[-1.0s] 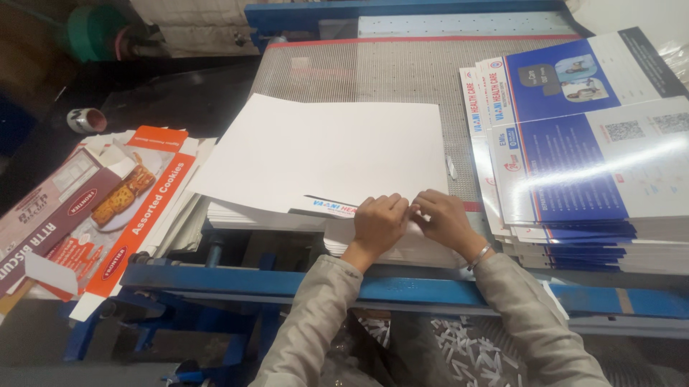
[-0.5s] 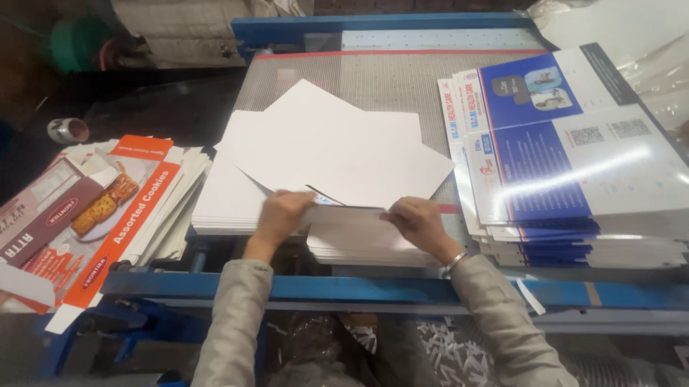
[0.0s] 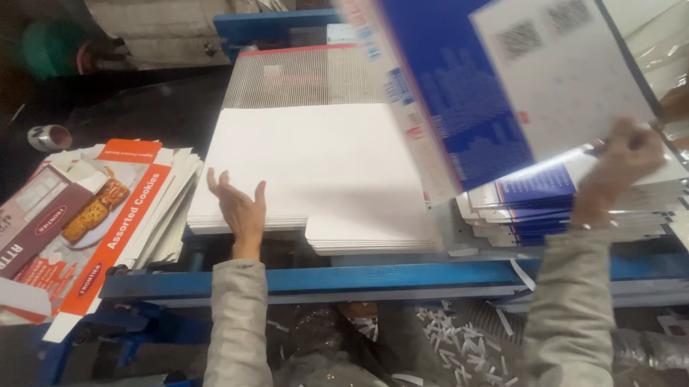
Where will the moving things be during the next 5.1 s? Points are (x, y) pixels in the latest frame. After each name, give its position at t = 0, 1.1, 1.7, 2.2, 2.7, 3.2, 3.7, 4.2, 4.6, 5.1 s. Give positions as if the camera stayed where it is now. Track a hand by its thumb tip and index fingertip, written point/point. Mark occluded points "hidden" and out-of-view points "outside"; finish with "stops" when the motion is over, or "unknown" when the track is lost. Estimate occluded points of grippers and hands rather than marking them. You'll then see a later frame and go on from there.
blue and white printed folder sheet: (501, 65) (538, 111) stops
left hand: (263, 181)/(224, 169) (398, 231)/(382, 200) (432, 242)/(413, 210) (393, 258)/(383, 209) (408, 215)/(406, 214) (409, 211)/(400, 210) (403, 217)/(399, 211) (399, 212)/(397, 209) stops
right hand: (624, 120)/(617, 131) (441, 232)/(431, 213) (443, 235)/(430, 216) (420, 250)/(419, 224) (424, 212)/(419, 207) (414, 211)/(410, 203) (406, 210)/(408, 204) stops

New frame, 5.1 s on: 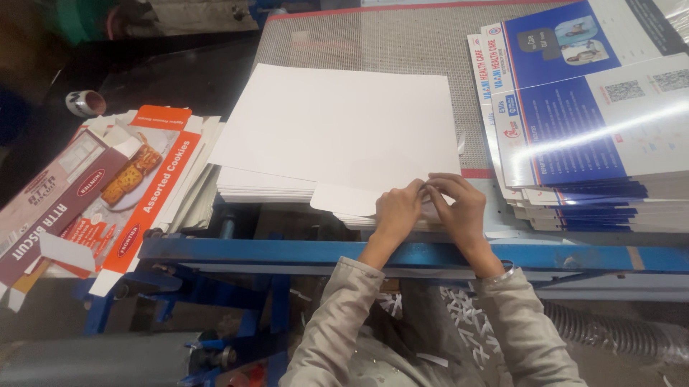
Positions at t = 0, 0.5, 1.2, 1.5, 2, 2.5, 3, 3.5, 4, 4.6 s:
blue and white printed folder sheet: (342, 130) (342, 131) (341, 129) (340, 125) (343, 130) (350, 124) (347, 123) (353, 121) (349, 126) (351, 109)
left hand: (425, 190)/(422, 186) (427, 189)/(423, 189) (430, 189)/(427, 187) (383, 184)/(367, 168) (373, 170)/(354, 147) (393, 175)/(390, 147) (397, 170)/(396, 147) (417, 175)/(415, 158) (410, 177)/(411, 174) (347, 159)/(346, 154)
right hand: (430, 187)/(430, 180) (475, 196)/(481, 198) (433, 191)/(433, 184) (449, 181)/(450, 176) (455, 178)/(459, 181) (354, 189)/(351, 150) (413, 150)/(410, 119) (425, 194)/(427, 171) (435, 183)/(428, 174) (443, 163)/(441, 153)

